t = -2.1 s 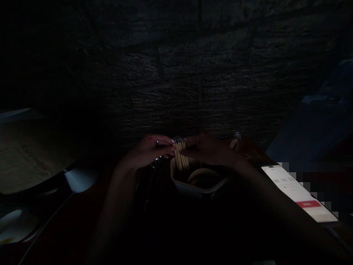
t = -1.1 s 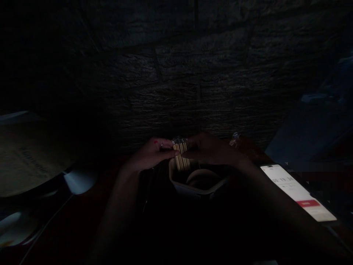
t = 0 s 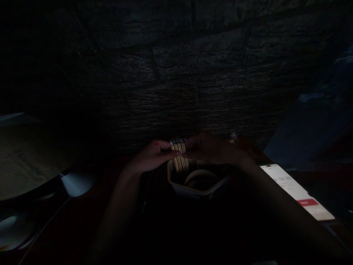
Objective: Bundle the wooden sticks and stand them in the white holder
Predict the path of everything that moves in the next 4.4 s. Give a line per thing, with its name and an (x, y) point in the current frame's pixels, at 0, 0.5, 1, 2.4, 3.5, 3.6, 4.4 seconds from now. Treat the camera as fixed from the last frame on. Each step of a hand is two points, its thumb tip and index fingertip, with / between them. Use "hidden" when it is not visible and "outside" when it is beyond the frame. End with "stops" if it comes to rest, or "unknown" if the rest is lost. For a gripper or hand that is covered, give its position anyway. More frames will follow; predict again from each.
left hand: (182, 154)/(178, 159) (182, 154)/(180, 159) (180, 156)/(183, 150) (177, 155)/(180, 152) (181, 155)/(183, 150) stops
right hand: (185, 156)/(185, 158) (184, 155)/(183, 157) (185, 156)/(184, 157) (179, 159)/(171, 146) (182, 158)/(180, 153) stops

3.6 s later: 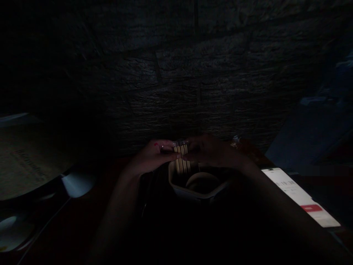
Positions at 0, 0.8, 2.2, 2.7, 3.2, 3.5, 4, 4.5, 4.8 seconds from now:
left hand: (183, 158)/(185, 152) (182, 157)/(184, 152) (180, 159)/(185, 152) (179, 157)/(180, 158) (181, 157)/(182, 158) (182, 156)/(181, 160) (181, 156)/(183, 157) (184, 158)/(187, 154) (185, 157)/(188, 152)
right hand: (185, 158)/(183, 156) (185, 156)/(184, 155) (187, 159)/(187, 157) (189, 158)/(187, 158) (188, 156)/(179, 154) (187, 157)/(180, 156) (188, 159)/(185, 161) stops

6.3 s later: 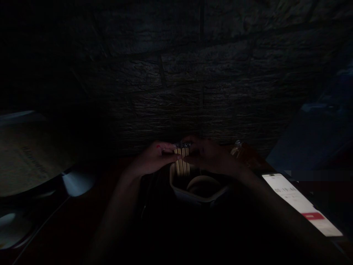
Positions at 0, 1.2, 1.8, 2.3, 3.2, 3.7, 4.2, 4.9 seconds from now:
left hand: (182, 157)/(186, 153) (185, 157)/(186, 158) (184, 158)/(184, 160) (179, 158)/(180, 155) (180, 157)/(182, 155) (181, 159)/(182, 158) (181, 157)/(183, 156) (183, 158)/(185, 151)
right hand: (185, 159)/(180, 146) (183, 160)/(179, 149) (184, 160)/(180, 150) (183, 162)/(178, 150) (182, 159)/(176, 152) (182, 160)/(177, 154) (182, 161)/(178, 156) (189, 162)/(185, 160)

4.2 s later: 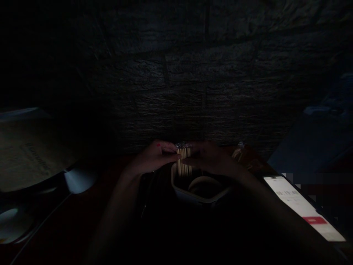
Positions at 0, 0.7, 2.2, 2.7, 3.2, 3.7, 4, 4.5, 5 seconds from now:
left hand: (183, 157)/(185, 155) (185, 158)/(187, 151) (188, 155)/(189, 150) (185, 155)/(186, 147) (184, 155)/(186, 147) (184, 155)/(187, 147) (185, 157)/(186, 146) (177, 157)/(178, 143) (158, 125)/(158, 120)
right hand: (184, 160)/(180, 156) (191, 162)/(187, 160) (192, 159)/(189, 161) (192, 160)/(190, 162) (190, 158)/(188, 160) (190, 159)/(187, 159) (190, 157)/(186, 153) (191, 152)/(186, 145) (204, 136)/(200, 133)

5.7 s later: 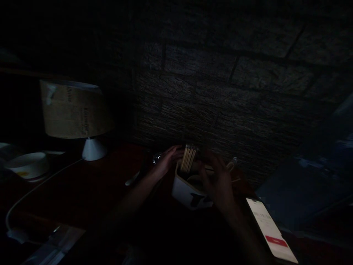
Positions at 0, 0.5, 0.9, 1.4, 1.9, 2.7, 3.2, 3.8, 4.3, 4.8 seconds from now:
left hand: (177, 147)/(183, 146) (185, 157)/(187, 154) (185, 157)/(186, 155) (189, 160)/(188, 158) (190, 159)/(189, 159) (190, 161)/(190, 160) (187, 160)/(187, 157) stops
right hand: (201, 163)/(203, 150) (200, 160)/(197, 156) (195, 146)/(196, 132) (193, 155)/(192, 148) (192, 154)/(194, 140) (190, 150)/(189, 145) (193, 152)/(191, 143) (192, 154)/(190, 146) (193, 155)/(189, 150) (193, 156)/(189, 148)

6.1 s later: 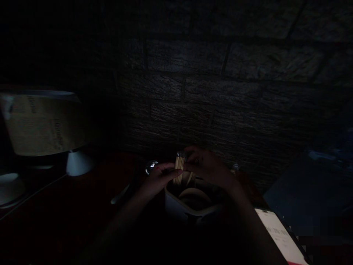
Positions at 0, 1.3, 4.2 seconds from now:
left hand: (182, 170)/(183, 166) (181, 172)/(182, 166) (169, 164)/(173, 164)
right hand: (184, 166)/(182, 163) (181, 165)/(178, 154) (234, 165)/(227, 159)

